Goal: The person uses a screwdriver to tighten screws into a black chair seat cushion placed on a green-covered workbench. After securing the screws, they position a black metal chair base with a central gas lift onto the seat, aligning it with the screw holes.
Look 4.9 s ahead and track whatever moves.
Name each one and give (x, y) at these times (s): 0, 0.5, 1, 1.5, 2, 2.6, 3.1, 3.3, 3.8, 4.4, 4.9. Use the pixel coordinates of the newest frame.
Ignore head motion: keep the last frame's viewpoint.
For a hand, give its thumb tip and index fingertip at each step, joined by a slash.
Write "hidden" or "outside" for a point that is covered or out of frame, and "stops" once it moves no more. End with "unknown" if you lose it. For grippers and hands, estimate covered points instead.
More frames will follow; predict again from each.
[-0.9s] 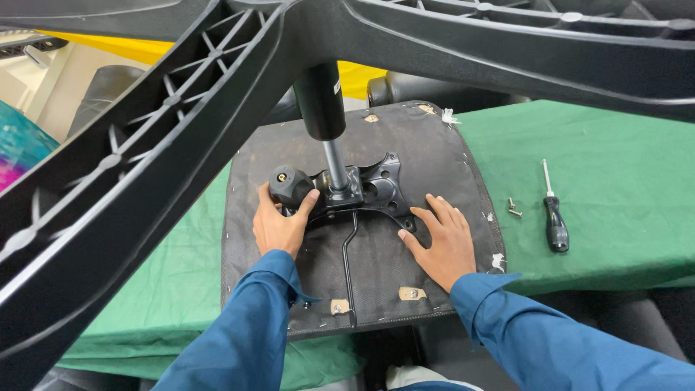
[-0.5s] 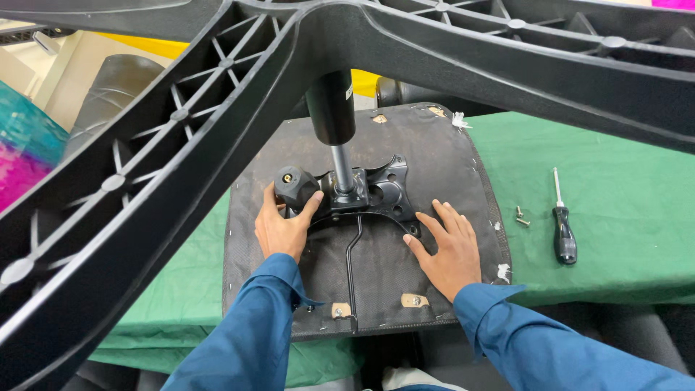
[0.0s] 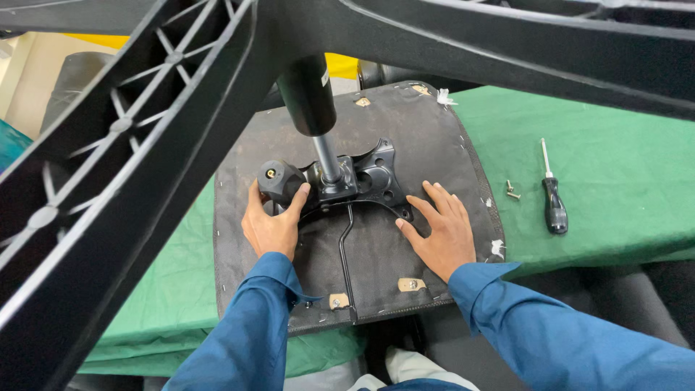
small silver screw: (509, 188) (509, 188) (509, 188) (509, 188) (509, 188) (509, 188) hidden hidden hidden (460, 198) (411, 216)
left hand: (307, 188)/(266, 179) (308, 189)/(264, 181) (310, 207)/(265, 185) (310, 241)/(287, 210) stops
right hand: (401, 223)/(410, 197) (402, 224)/(412, 196) (405, 228)/(415, 197) (408, 223)/(418, 195) (408, 221)/(421, 200) (422, 208)/(433, 186) (494, 190)/(498, 181) (532, 202)/(533, 189) (504, 234)/(499, 208) (471, 199)/(466, 192) (411, 211)/(412, 207)

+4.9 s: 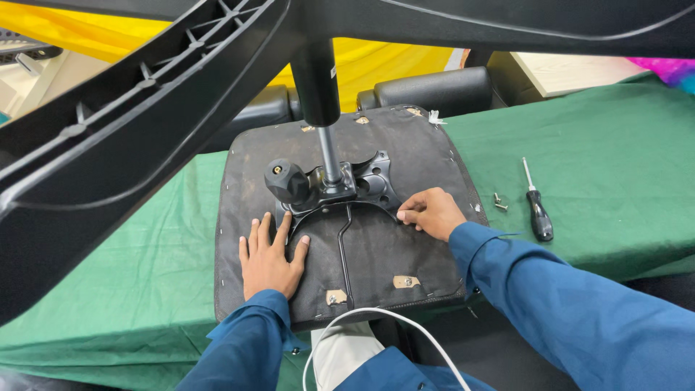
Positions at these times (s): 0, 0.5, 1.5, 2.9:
black-handled screwdriver: (536, 202) (536, 202) (535, 198) (466, 184)
left hand: (306, 242)/(286, 213) (306, 241)/(287, 213) (306, 240)/(286, 212) (306, 240)/(266, 221)
right hand: (401, 218)/(402, 215) (397, 216)/(403, 211) (518, 223)/(532, 200) (467, 157)/(484, 125)

